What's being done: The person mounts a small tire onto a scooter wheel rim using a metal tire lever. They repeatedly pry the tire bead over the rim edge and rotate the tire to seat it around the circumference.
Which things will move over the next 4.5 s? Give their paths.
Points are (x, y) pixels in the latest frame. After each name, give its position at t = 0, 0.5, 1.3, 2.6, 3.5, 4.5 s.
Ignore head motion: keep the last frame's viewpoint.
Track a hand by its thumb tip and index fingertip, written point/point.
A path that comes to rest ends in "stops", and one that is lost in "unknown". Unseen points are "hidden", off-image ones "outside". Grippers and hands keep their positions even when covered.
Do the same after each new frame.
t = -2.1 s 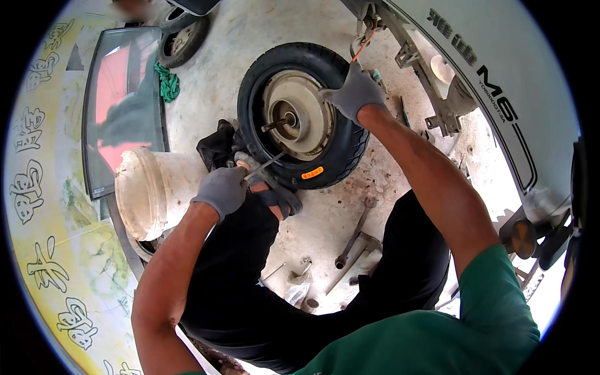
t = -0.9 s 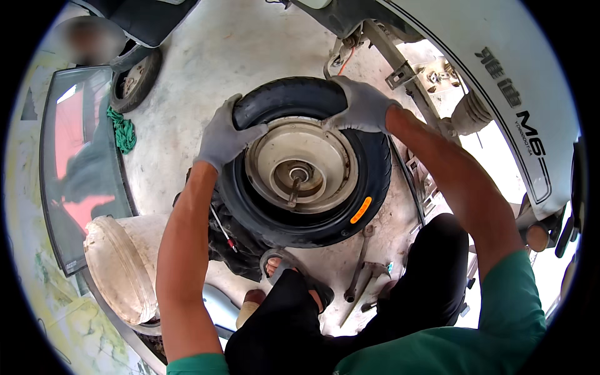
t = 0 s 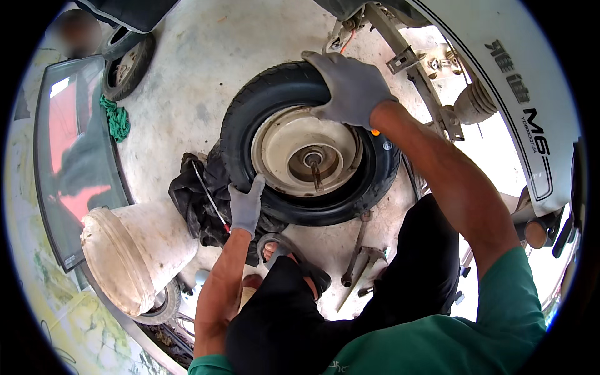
metal tire lever with red handle: (211, 198) (211, 198) (211, 198) (207, 202) (287, 147) (289, 148)
left hand: (260, 175)/(240, 176) (259, 174)/(238, 185) (258, 180)/(250, 183) (209, 228)/(217, 229) (267, 173)/(261, 172) (271, 170)/(261, 168)
right hand: (318, 106)/(311, 54) (305, 105)/(298, 53) (294, 105)/(300, 66) (305, 86)/(295, 79) (308, 101)/(287, 85) (317, 67)/(306, 66)

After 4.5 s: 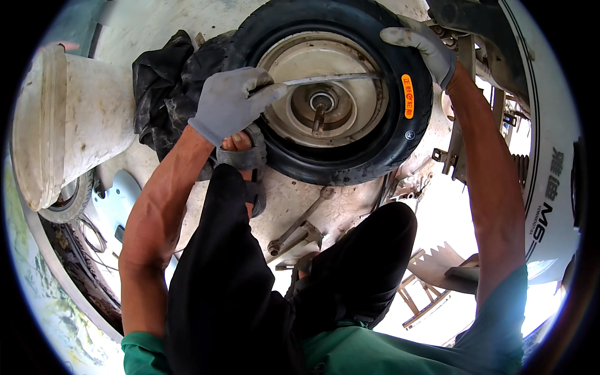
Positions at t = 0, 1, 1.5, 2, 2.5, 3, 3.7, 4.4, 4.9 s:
black scooter tire on beige rim: (324, 89) (326, 88) (328, 89) (327, 89) (328, 86) (334, 84) (336, 80) (326, 95) (322, 92)
metal tire lever with red handle: (309, 81) (309, 83) (309, 80) (312, 101) (341, 107) (440, 100) (419, 78) (410, 70) (394, 72)
left hand: (282, 89)/(267, 81) (289, 95)/(271, 86) (291, 92)/(273, 82) (300, 117)/(295, 111) (323, 151)/(321, 141) (452, 262)/(427, 228) (554, 204)/(517, 179) (481, 17)/(455, 42) outside
right hand: (396, 35)/(379, 26) (392, 32)/(380, 30) (398, 33)/(381, 29) (396, 36)/(379, 37) (392, 43)/(377, 38) (390, 47)/(378, 46) (397, 35)/(382, 34) (381, 42)/(374, 37) (390, 28)/(379, 39)

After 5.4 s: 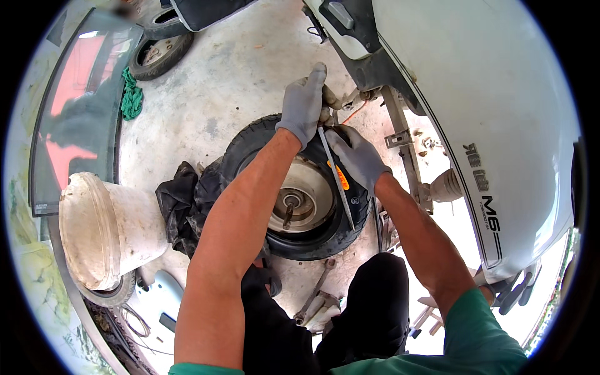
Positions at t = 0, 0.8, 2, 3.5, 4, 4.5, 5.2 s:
metal tire lever with red handle: (333, 167) (241, 160) (277, 195) (282, 187) stops
left hand: (319, 64)/(327, 94) (168, 116)/(190, 124) (262, 208)/(259, 201) (269, 194)/(256, 194) (272, 194)/(256, 190) (271, 189)/(255, 186) (276, 188)/(257, 187)
right hand: (329, 134)/(335, 131) (321, 146)/(333, 130) (337, 140)/(330, 128) (333, 136)/(327, 133) (334, 134)/(328, 133) (331, 132)/(326, 131) (340, 128)/(338, 127)

